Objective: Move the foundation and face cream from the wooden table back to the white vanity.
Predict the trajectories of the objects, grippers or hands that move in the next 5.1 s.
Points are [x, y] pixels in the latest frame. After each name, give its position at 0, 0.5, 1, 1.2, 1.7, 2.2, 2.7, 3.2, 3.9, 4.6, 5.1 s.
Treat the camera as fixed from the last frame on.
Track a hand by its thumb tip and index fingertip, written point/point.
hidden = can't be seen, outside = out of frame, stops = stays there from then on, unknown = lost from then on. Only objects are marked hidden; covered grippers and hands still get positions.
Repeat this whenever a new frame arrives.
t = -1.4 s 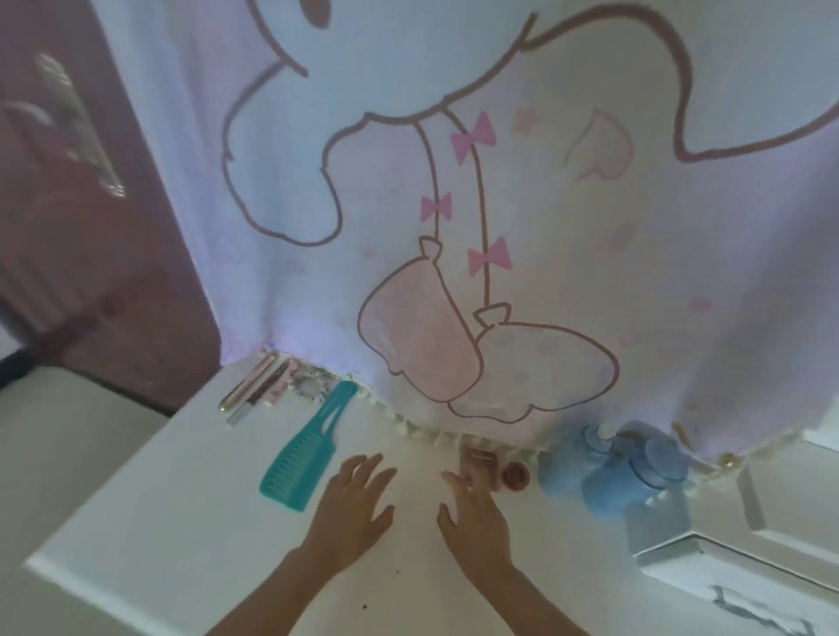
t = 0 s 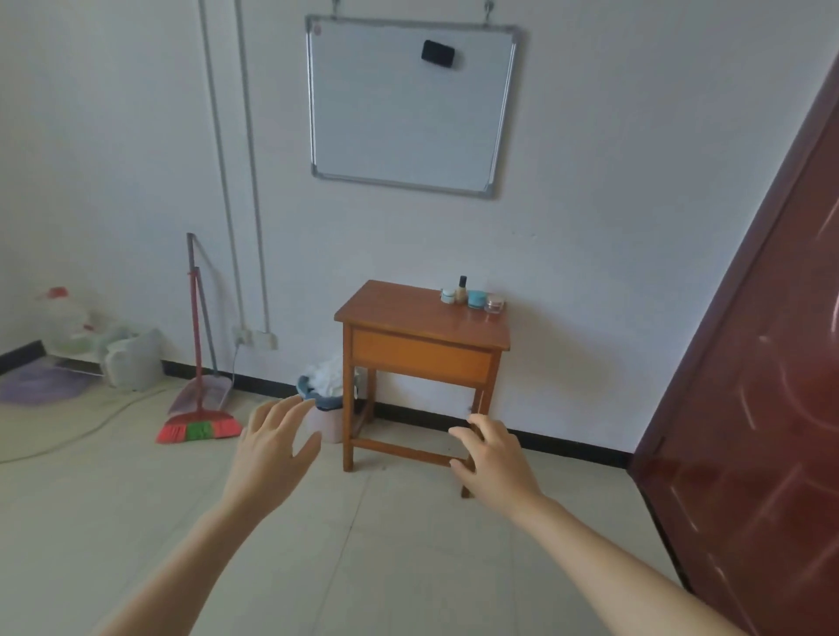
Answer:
white face cream jar: [447, 296] [447, 296] [447, 296] [447, 296] [447, 296] [447, 296] [450, 298] [436, 289] [437, 273] [493, 357] [514, 492]
foundation bottle with black cap: [461, 290] [461, 290] [461, 290] [461, 290] [461, 290] [461, 290] [459, 288] [458, 275] [460, 272] [489, 370] [460, 554]
left hand: [315, 437]/[308, 403] [393, 331]/[386, 314] [364, 308]/[356, 295] [373, 285]/[365, 281] [409, 291]/[408, 283] [442, 292]/[440, 284] [451, 302]/[455, 290] [441, 291]/[438, 280] [441, 280]/[444, 267] [487, 368]/[514, 360] [498, 507]/[551, 516]
right hand: [452, 452]/[448, 421] [472, 348]/[469, 330] [430, 317]/[427, 305] [423, 297]/[421, 286] [449, 296]/[450, 287] [461, 280]/[465, 273] [454, 286]/[456, 275] [452, 281]/[460, 256] [452, 271]/[468, 254] [479, 362]/[492, 344] [452, 520]/[473, 523]

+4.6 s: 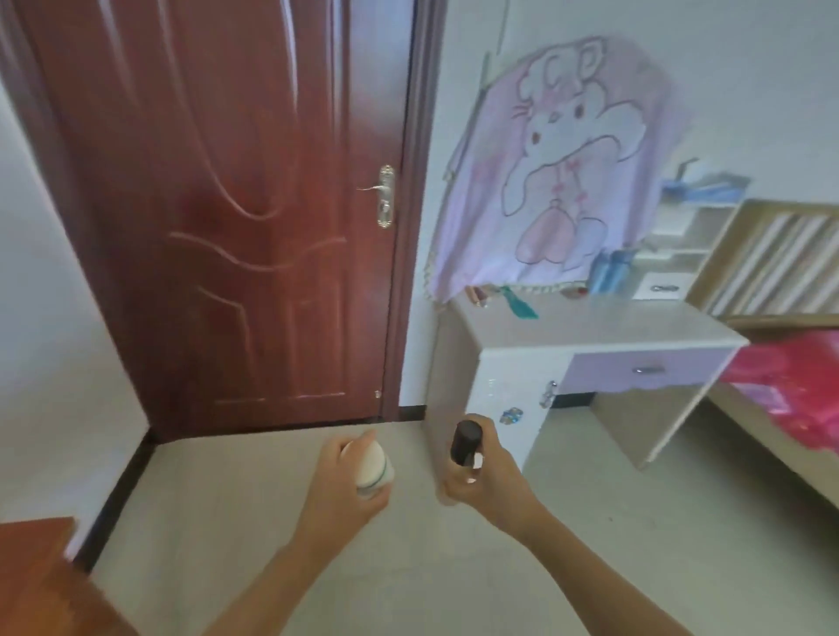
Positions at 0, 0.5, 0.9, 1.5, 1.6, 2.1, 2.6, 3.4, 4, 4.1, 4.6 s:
white face cream jar: [372, 469] [611, 434] [602, 343] [597, 329] [604, 321] [612, 304] [619, 285] [622, 285] [626, 277] hidden hidden
foundation bottle with black cap: [461, 458] [709, 467] [682, 359] [667, 333] [670, 324] [652, 308] [649, 293] [626, 293] [634, 280] [634, 280] hidden
left hand: [393, 483]/[373, 436] [624, 452]/[618, 407] [611, 358]/[609, 325] [600, 343]/[600, 316] [609, 334]/[608, 308] [617, 315]/[603, 302] [620, 296]/[613, 288] [617, 306]/[613, 287] [609, 300]/[597, 287] [604, 296]/[590, 288] [578, 339]/[554, 340]
right hand: [448, 476]/[450, 438] [698, 475]/[712, 445] [667, 364]/[682, 338] [658, 337]/[665, 315] [661, 327]/[667, 306] [646, 310]/[652, 294] [643, 296]/[646, 280] [623, 294]/[622, 285] [626, 279]/[625, 269] [618, 280]/[614, 271] [571, 313]/[555, 313]

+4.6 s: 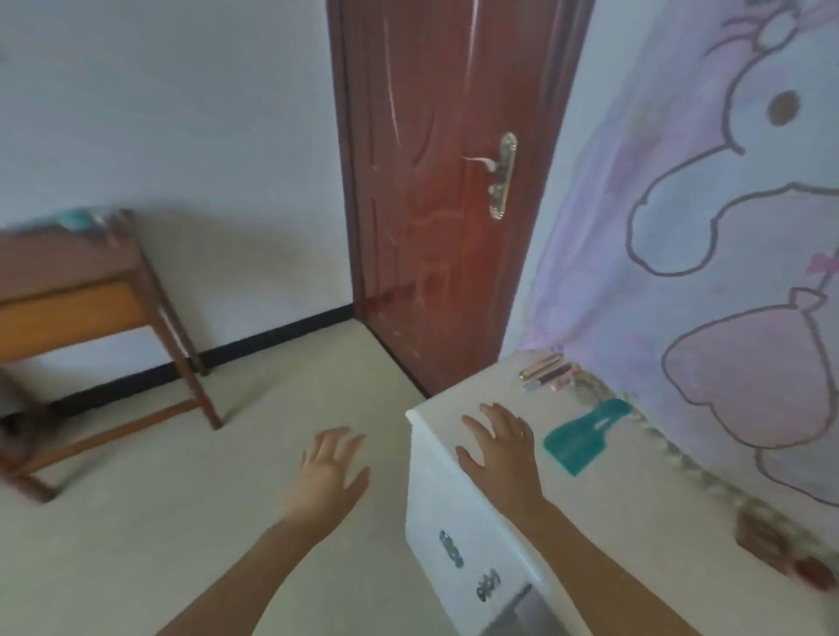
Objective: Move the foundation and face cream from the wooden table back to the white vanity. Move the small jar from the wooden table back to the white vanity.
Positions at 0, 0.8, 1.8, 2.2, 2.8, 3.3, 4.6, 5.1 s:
teal round jar: [76, 220] [76, 220] [76, 220] [76, 220] [76, 220] [76, 220] [58, 215] [88, 241]
clear jar with pink lid: [110, 223] [110, 223] [110, 223] [110, 223] [110, 223] [110, 223] [110, 222] [126, 276]
left hand: [367, 466]/[362, 436] outside outside outside outside outside [57, 211]/[52, 197] [64, 237]/[97, 224]
right hand: [460, 448]/[462, 430] [14, 346]/[5, 311] outside outside [25, 218]/[26, 207] [67, 196]/[68, 196] [87, 218]/[92, 199] [83, 256]/[119, 245]

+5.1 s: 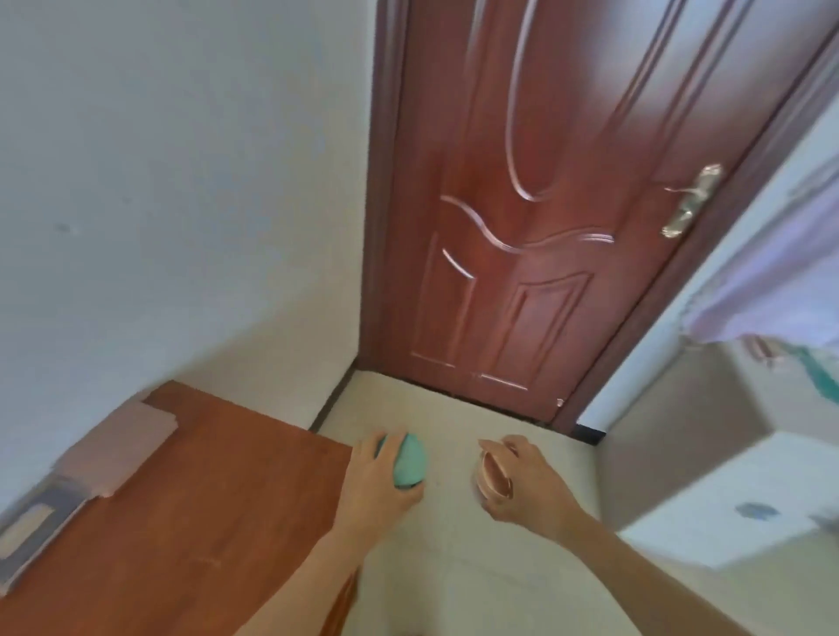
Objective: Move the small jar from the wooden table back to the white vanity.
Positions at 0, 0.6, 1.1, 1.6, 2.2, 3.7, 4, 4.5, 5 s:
teal round jar: [408, 462] [822, 633] outside outside outside outside outside outside outside
clear jar with pink lid: [493, 477] outside outside outside outside outside outside outside outside
left hand: [425, 481]/[405, 428] outside/[819, 564] outside outside outside outside outside outside outside
right hand: [474, 491]/[476, 440] outside outside outside outside outside outside outside outside

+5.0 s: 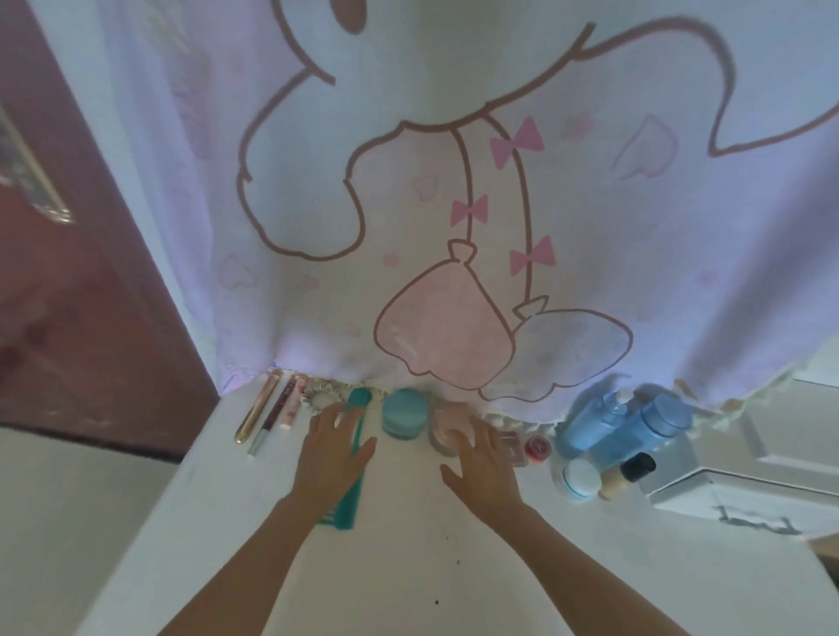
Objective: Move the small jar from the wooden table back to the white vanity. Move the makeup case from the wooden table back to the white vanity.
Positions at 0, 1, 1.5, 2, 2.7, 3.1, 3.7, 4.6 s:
right hand: [437, 487]/[449, 440] outside unknown

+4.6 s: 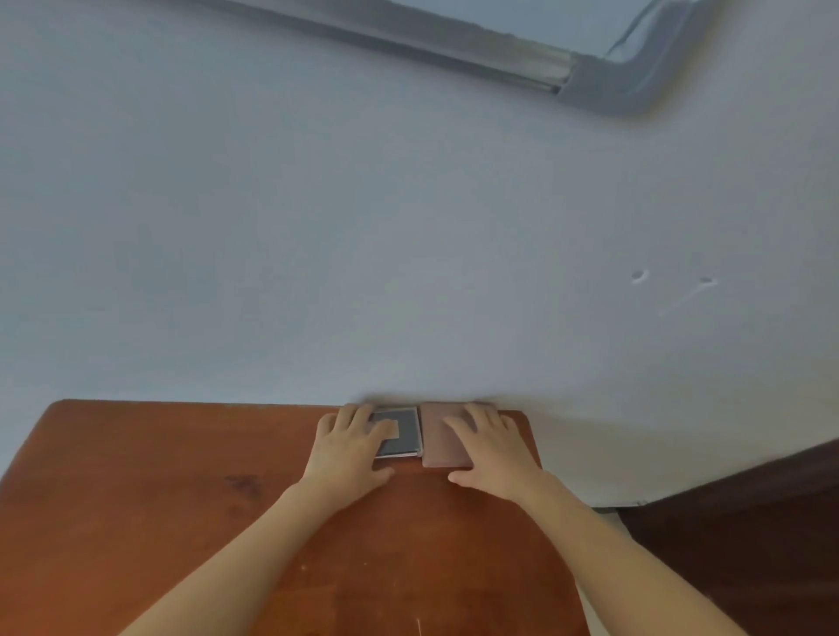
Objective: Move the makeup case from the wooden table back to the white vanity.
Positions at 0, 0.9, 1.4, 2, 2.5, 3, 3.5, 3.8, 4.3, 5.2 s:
dark gray makeup case with label: [391, 431] [371, 474] [543, 577] hidden hidden hidden hidden hidden hidden hidden
flat pink makeup case: [452, 435] [447, 478] outside hidden hidden hidden hidden hidden hidden hidden
left hand: [385, 507]/[379, 453] [361, 503]/[373, 429] [533, 605]/[572, 528] unknown
right hand: [448, 469]/[443, 409] [438, 512]/[433, 434] outside/[660, 607] unknown

